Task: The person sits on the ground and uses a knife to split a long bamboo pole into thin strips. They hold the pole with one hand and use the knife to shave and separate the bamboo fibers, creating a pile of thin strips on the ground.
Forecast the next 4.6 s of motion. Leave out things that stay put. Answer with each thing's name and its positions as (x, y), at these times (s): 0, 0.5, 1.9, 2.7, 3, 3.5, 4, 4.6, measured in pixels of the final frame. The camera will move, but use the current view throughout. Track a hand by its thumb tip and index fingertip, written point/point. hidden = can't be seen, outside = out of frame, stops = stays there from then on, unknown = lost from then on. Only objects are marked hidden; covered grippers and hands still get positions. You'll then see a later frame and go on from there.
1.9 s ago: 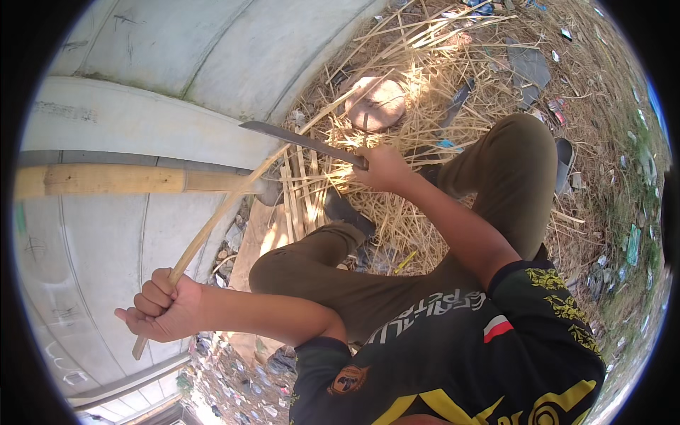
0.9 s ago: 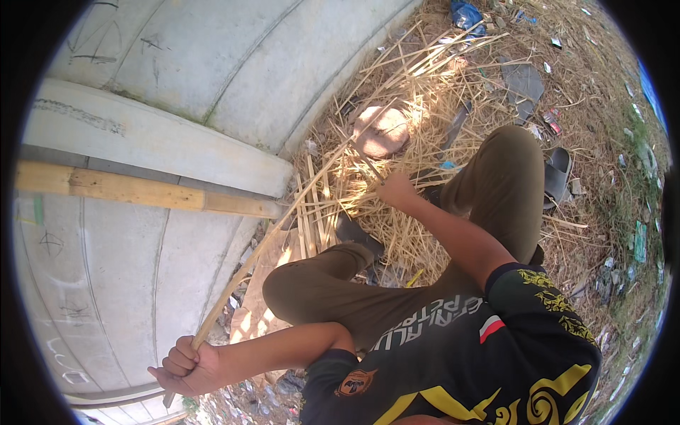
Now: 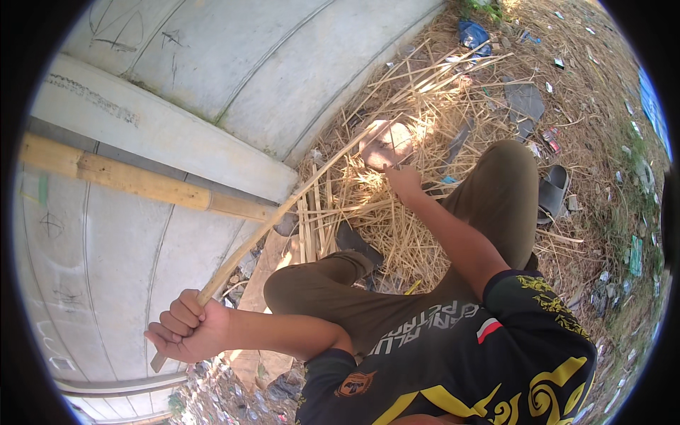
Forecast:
long thin bamboo strip: (276, 216) (298, 191) (309, 186) (314, 176) (302, 183) stops
long-bladed knife: (389, 143) (390, 107) (372, 174) (377, 153) (378, 122) (374, 117) (378, 134) (372, 156)
left hand: (147, 332)/(179, 338) (208, 216)/(232, 232) (236, 189)/(243, 227) (254, 166)/(250, 210) (238, 174)/(238, 214) (243, 170)/(239, 209) (245, 167)/(240, 207) (238, 177)/(235, 213)
right hand: (386, 170)/(394, 177) (386, 144)/(394, 154) (389, 207)/(397, 209) (385, 200)/(393, 204) (380, 181)/(387, 185) (372, 184)/(381, 192) (368, 186)/(374, 188) (376, 195)/(380, 200)

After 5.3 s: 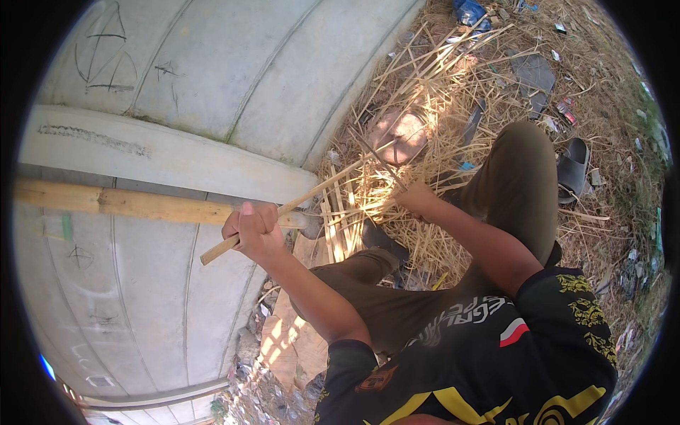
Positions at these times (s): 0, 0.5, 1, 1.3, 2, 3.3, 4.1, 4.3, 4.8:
long thin bamboo strip: (300, 199) (302, 196) (304, 191) (296, 201) (300, 197) (299, 205) (286, 229) (285, 234) (277, 238)
long-bladed knife: (380, 161) (375, 166) (377, 167) (356, 111) (363, 145) (336, 182) (384, 147) (388, 166) (336, 196)
left hand: (246, 205)/(245, 237) (235, 202)/(240, 235) (241, 196)/(244, 228) (235, 206)/(240, 238) (246, 196)/(248, 231) (235, 220)/(240, 249) (189, 370)/(215, 377) (187, 355)/(211, 365) (198, 377)/(219, 379)
right hand: (399, 201)/(404, 208) (390, 204)/(397, 212) (393, 205)/(403, 207) (375, 181)/(383, 182) (388, 188)/(396, 188) (385, 206)/(389, 201) (402, 184)/(409, 183) (400, 190)/(408, 193) (388, 183)/(387, 175)

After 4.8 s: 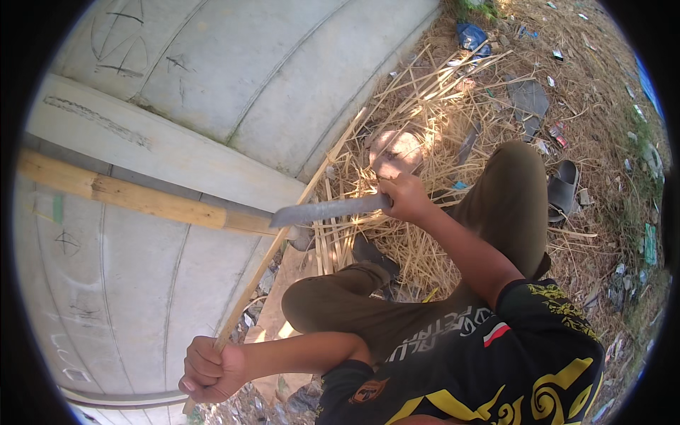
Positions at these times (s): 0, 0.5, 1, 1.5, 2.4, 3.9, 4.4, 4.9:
long thin bamboo strip: (276, 243) (287, 247) (268, 235) (306, 245) (315, 229) (348, 287) (300, 193) (304, 206)
long-bladed knife: (331, 209) (376, 180) (325, 178) (426, 195) (430, 147) (400, 166) (413, 142) (403, 181)
left hand: (185, 382)/(207, 386) (199, 419)/(217, 414) outside/(222, 414) outside/(222, 423) (273, 249)/(284, 253) (330, 266)/(352, 287) (274, 224)/(295, 253) (282, 243)/(302, 268)
right hand: (383, 199)/(382, 191) (387, 195)/(391, 193) (373, 209)/(376, 198) (433, 174)/(435, 177) (428, 166)/(438, 168) (414, 197)/(430, 198) (410, 175)/(419, 180) (407, 217)/(413, 221)

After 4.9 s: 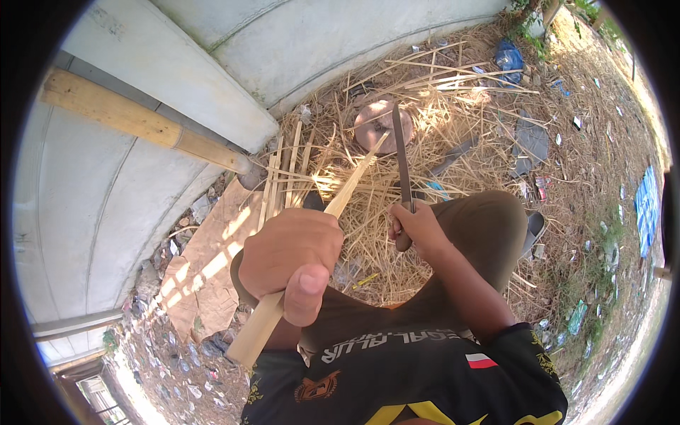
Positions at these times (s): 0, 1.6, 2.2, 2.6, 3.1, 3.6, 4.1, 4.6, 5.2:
long thin bamboo strip: (335, 208) (314, 128) (357, 108) (372, 85) (346, 80) (340, 101) (304, 145) (277, 165) (270, 175)
long-bladed knife: (403, 170) (374, 148) (387, 135) (386, 137) (382, 104) (341, 105) (353, 150) (378, 169) (332, 143)
left hand: (308, 277)/(303, 283) (279, 43)/(255, 101) (370, 24)/(317, 69) outside/(325, 37) outside/(298, 38) (320, 16)/(287, 61) (219, 98)/(220, 142) (167, 177)/(183, 205) (172, 189)/(188, 213)
right hand: (392, 208)/(396, 215) (373, 187)/(380, 195) (387, 172)/(393, 178) (376, 182)/(381, 187) (385, 147)/(385, 154) (358, 163)/(363, 164) (357, 180)/(363, 179) (370, 191)/(377, 197) (357, 185)/(363, 181)

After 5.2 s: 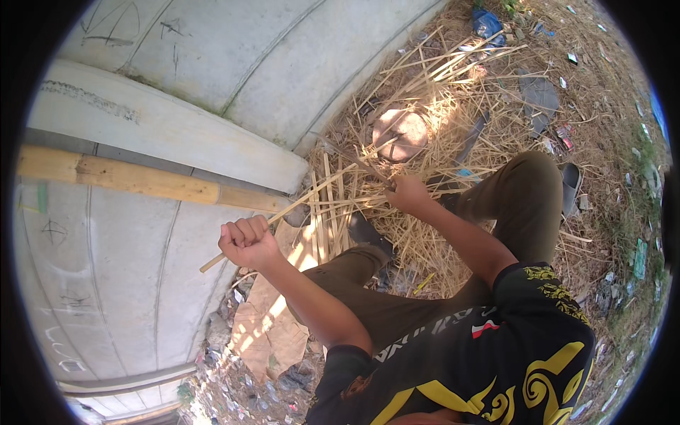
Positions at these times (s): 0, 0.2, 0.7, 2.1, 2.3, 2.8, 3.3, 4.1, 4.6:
long thin bamboo strip: (302, 200) (307, 192) (301, 194) (302, 200) (296, 203) (296, 208) (287, 219) (293, 213) (293, 243)
long-bladed knife: (356, 161) (357, 177) (376, 173) (329, 198) (395, 163) (365, 175) (394, 176) (367, 213) (395, 166)
left hand: (221, 228)/(239, 246) (224, 219)/(241, 238) (211, 229)/(230, 247) (222, 242)/(237, 259) (220, 240)/(235, 256) (202, 260)/(222, 276) (202, 266)/(219, 281) (204, 264)/(220, 276) (183, 342)/(210, 347)
right hand: (390, 192)/(395, 188) (391, 196)/(392, 190) (393, 195)/(399, 200) (377, 208)/(378, 199) (411, 196)/(417, 197) (390, 210)/(396, 210) (414, 208)/(422, 214) (381, 230)/(391, 233) (408, 196)/(416, 201)

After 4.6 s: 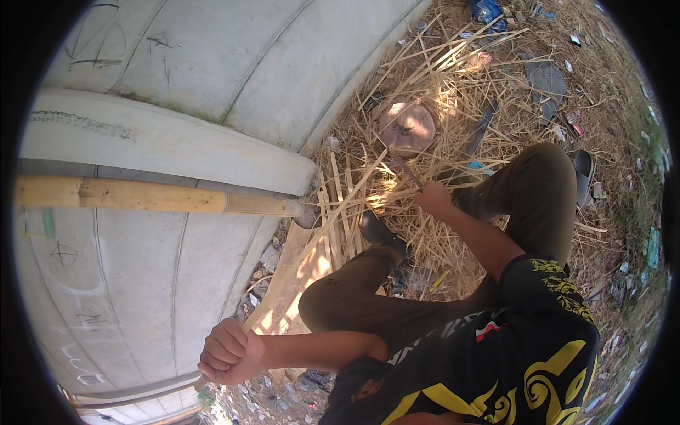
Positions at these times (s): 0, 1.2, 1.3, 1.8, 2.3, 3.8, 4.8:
long thin bamboo strip: (301, 258) (311, 230) (306, 240) (314, 236) (340, 233) (337, 214) (325, 175)
long-bladed knife: (402, 165) (439, 150) (439, 144) (452, 90) (453, 131) (374, 183) (404, 181)
left hand: (198, 364)/(225, 366) (199, 381)/(226, 380) (194, 357)/(225, 359) (216, 275)/(257, 282) (252, 298)/(286, 276) (229, 282)/(233, 261) (203, 221)/(229, 246)
right hand: (417, 195)/(426, 199) (440, 163)/(443, 168) (442, 146)/(444, 151) (452, 150)/(463, 161) (439, 165)/(448, 172) (401, 221)/(410, 220) (414, 191)/(419, 195)

